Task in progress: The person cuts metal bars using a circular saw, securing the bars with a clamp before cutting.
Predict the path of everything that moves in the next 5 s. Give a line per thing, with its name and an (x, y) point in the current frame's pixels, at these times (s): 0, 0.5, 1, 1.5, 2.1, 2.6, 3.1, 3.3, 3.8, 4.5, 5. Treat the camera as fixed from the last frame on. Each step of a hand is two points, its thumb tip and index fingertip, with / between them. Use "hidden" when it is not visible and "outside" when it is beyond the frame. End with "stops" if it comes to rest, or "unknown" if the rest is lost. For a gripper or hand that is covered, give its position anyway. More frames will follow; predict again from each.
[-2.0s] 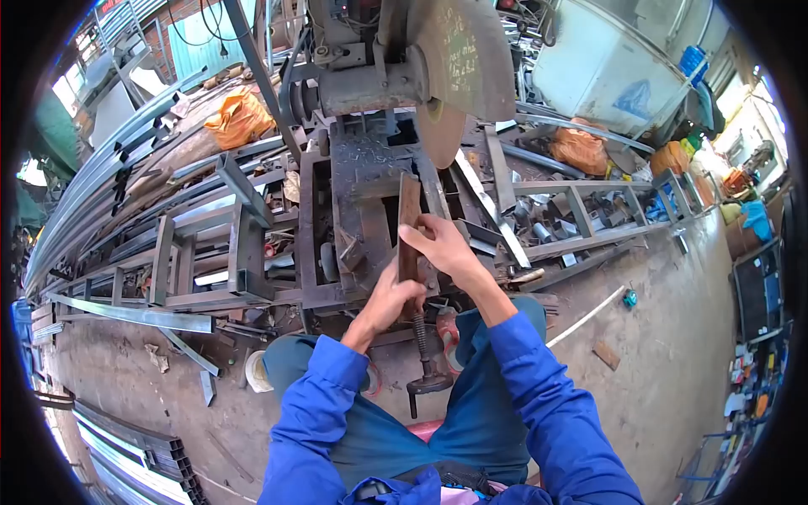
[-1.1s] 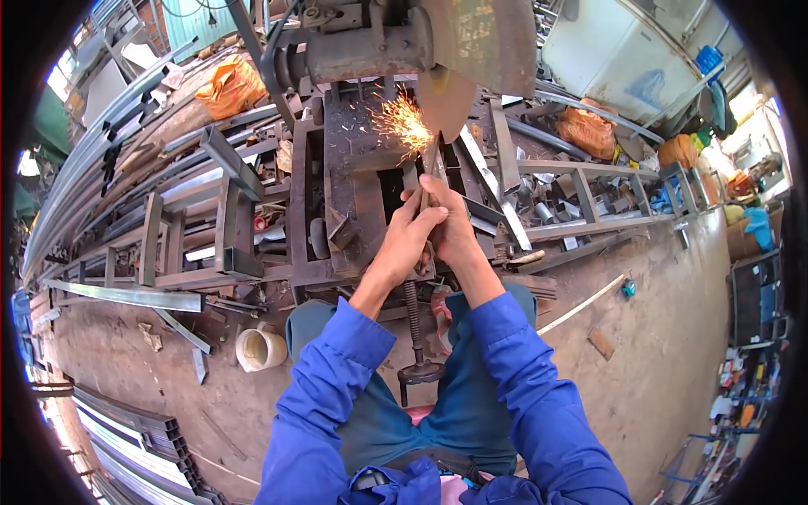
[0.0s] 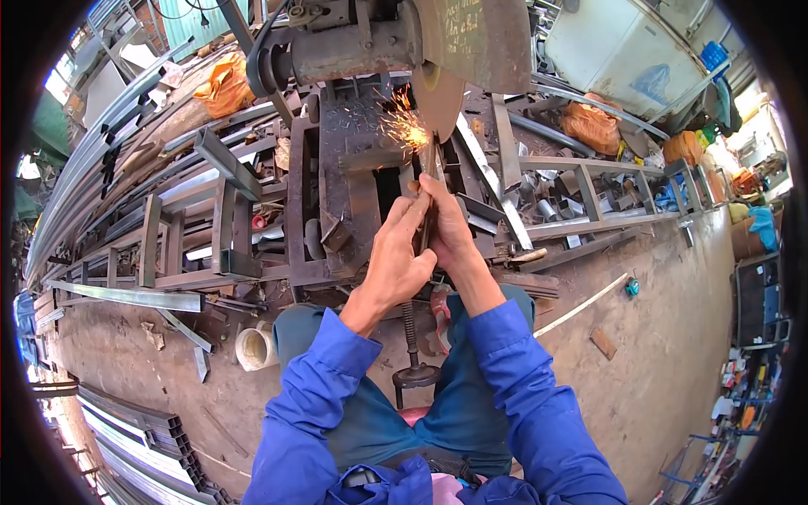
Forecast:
short rusty steel plate: (428, 192) (429, 189) (441, 211) (434, 234) (415, 204) (426, 211) (405, 214) (417, 202) (450, 237) (574, 361) (611, 355)
left hand: (424, 249)/(430, 191) (419, 256)/(426, 197) (426, 259)/(436, 210) (424, 265)/(426, 247) (419, 172)/(439, 176) (424, 168)/(441, 183) (403, 191)/(395, 175) (445, 204)/(422, 157) (458, 201)/(450, 192) (437, 289)/(441, 279) (447, 282)/(446, 271)
right hand: (426, 178)/(418, 191) (427, 177)/(404, 191) (441, 188)/(414, 205) (463, 202)/(418, 212) (404, 252)/(405, 213) (429, 226)/(417, 236) (431, 213)/(421, 221) (444, 200)/(424, 208) (473, 204)/(442, 234) (585, 354)/(591, 350) (524, 335)/(530, 333)

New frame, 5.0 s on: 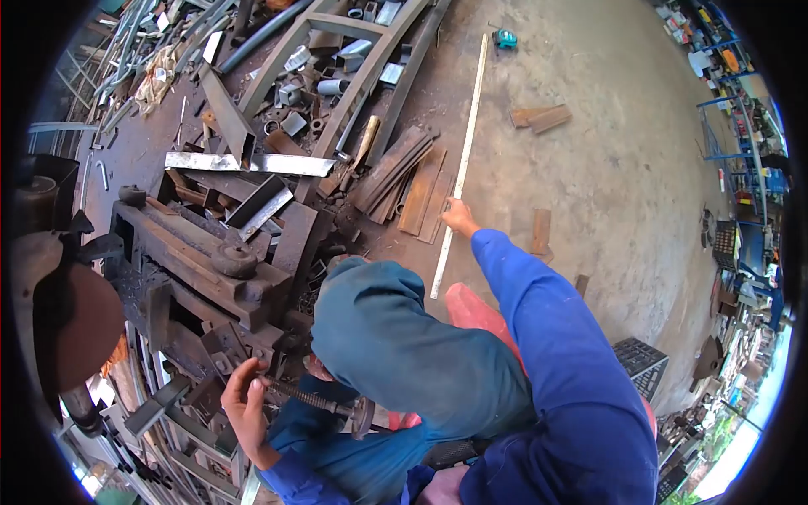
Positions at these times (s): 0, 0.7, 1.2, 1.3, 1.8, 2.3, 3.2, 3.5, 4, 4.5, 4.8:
short rusty steel plate: (436, 210) (430, 218) (414, 257) (413, 258) (442, 249) (432, 175) (160, 424) (163, 408) (184, 401) (162, 412) (145, 409)
left hand: (258, 380)/(254, 360) (263, 369)/(259, 350) (267, 374)/(261, 355) (267, 374)/(262, 355) (265, 373)/(258, 355) (284, 431)/(272, 406) (186, 447)/(154, 401) (184, 424)/(155, 376) (195, 414)/(177, 380) (192, 423)/(153, 399) (210, 431)/(149, 395)
right hand: (443, 212)/(447, 201) (438, 195)/(446, 176) (439, 253)/(437, 228) (430, 255)/(417, 237) (423, 262)/(424, 258) (442, 196)/(432, 182) (144, 418)/(155, 403) (139, 397)/(155, 392) (163, 376)/(181, 379) (149, 397)/(150, 390) (140, 409)/(147, 397)

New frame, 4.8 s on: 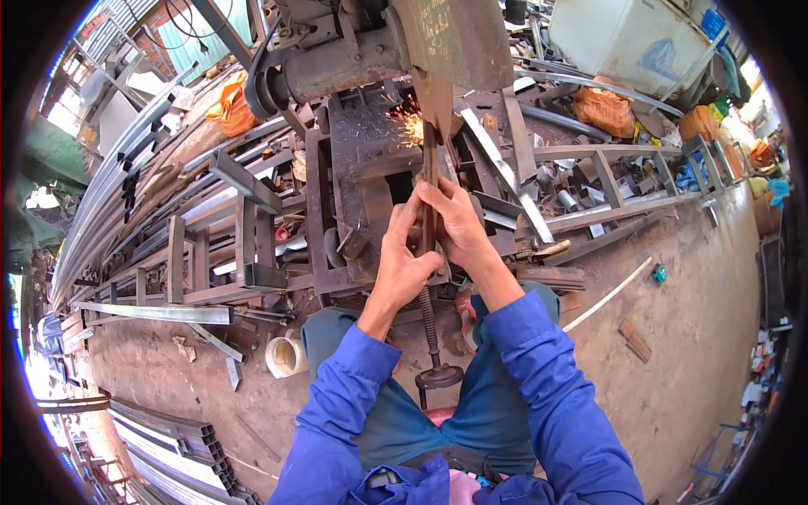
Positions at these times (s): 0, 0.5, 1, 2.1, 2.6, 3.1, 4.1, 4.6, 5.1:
short rusty steel plate: (429, 189) (420, 195) (371, 277) (431, 213) (442, 214) (486, 232) (656, 372) stops
left hand: (439, 262)/(423, 189) (427, 255)/(424, 187) (359, 275)/(396, 230) (429, 212)/(418, 184) (447, 236)/(427, 179) (462, 238)/(460, 206) (477, 291)/(478, 271) (475, 311)/(473, 290) (482, 306)/(479, 287)
right hand: (423, 182)/(420, 187) (428, 182)/(417, 196) (417, 266)/(384, 226) (433, 197)/(428, 195) (450, 187)/(423, 199) (494, 200)/(475, 206) (607, 354)/(601, 357) (531, 323)/(531, 330) (535, 309)/(555, 318)

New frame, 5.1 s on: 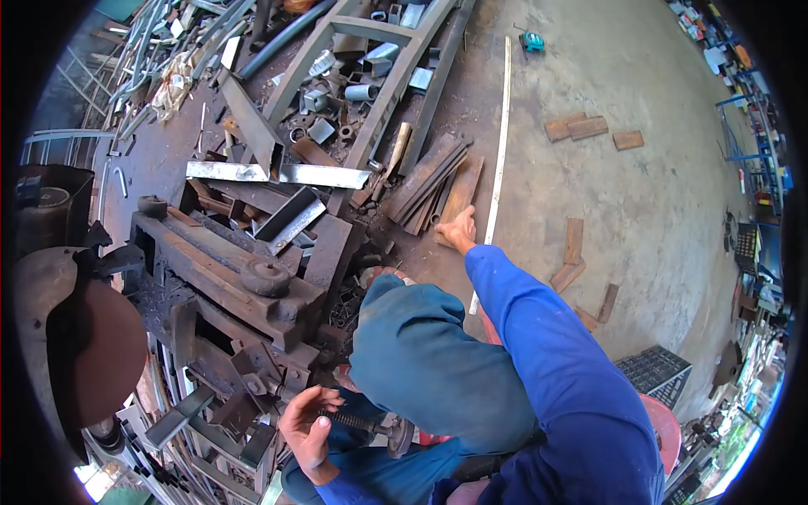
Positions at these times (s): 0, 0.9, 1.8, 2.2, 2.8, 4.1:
long orange-rusted flat bar: (460, 199) (488, 434) (206, 421) (206, 424) (231, 402) (223, 395)
left hand: (326, 419)/(315, 386) outside/(326, 483) (208, 443)/(168, 408) (208, 442)/(166, 400) (218, 413)/(193, 376) (218, 406)/(186, 386)
right hand: (441, 226)/(469, 209) outside/(486, 485) (231, 469)/(227, 434) (230, 469)/(225, 436) (233, 445)/(241, 427) (214, 408)/(239, 423)

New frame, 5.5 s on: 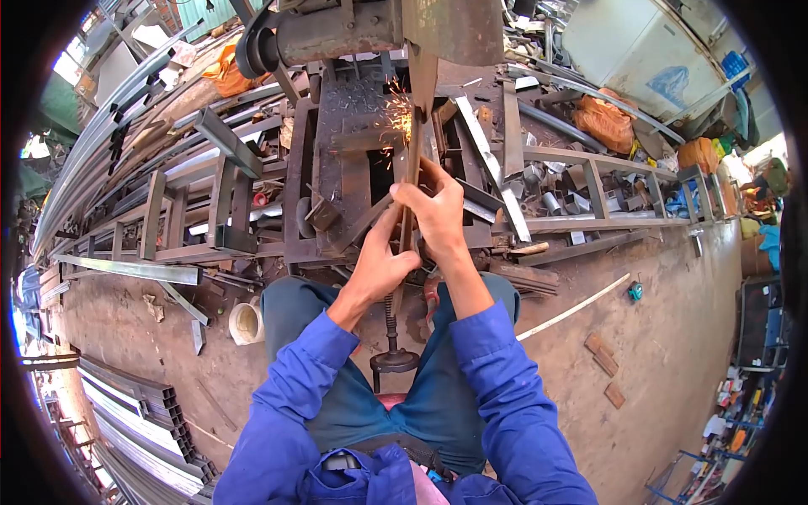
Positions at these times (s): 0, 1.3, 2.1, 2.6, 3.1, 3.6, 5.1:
long orange-rusted flat bar: (409, 202) (382, 217) (393, 216) (466, 264) (616, 295) (504, 364) (549, 337)
left hand: (419, 255)/(414, 204) (405, 238)/(370, 181) (400, 241)/(399, 176) (433, 323)/(450, 258) (394, 291)/(405, 262) (402, 282)/(409, 261) (442, 277)/(443, 261)
right hand: (396, 187)/(407, 160) (409, 174)/(395, 171) (411, 176)/(398, 184) (443, 255)/(449, 212) (645, 284)/(629, 255) (514, 352)/(509, 352) (530, 267)/(545, 299)

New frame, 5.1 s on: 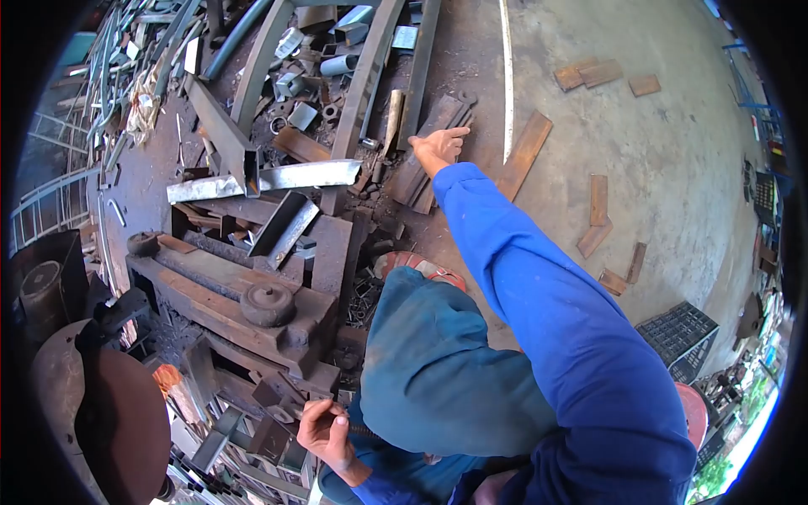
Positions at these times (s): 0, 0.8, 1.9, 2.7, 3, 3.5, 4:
long dark rusty flat bar: (423, 151) (476, 144) outside (241, 454) (256, 452) (263, 461) (256, 461)
left hand: (342, 417)/(325, 401) (362, 462)/(349, 446) outside (231, 479)/(205, 449) (232, 474)/(221, 443) (247, 484)/(233, 456) (243, 473)/(242, 457)
right hand: (414, 140)/(471, 133) (486, 124)/(473, 95) outside (204, 453)/(214, 456) (216, 450)/(226, 449) (236, 468)/(234, 452) (237, 481)/(209, 449)

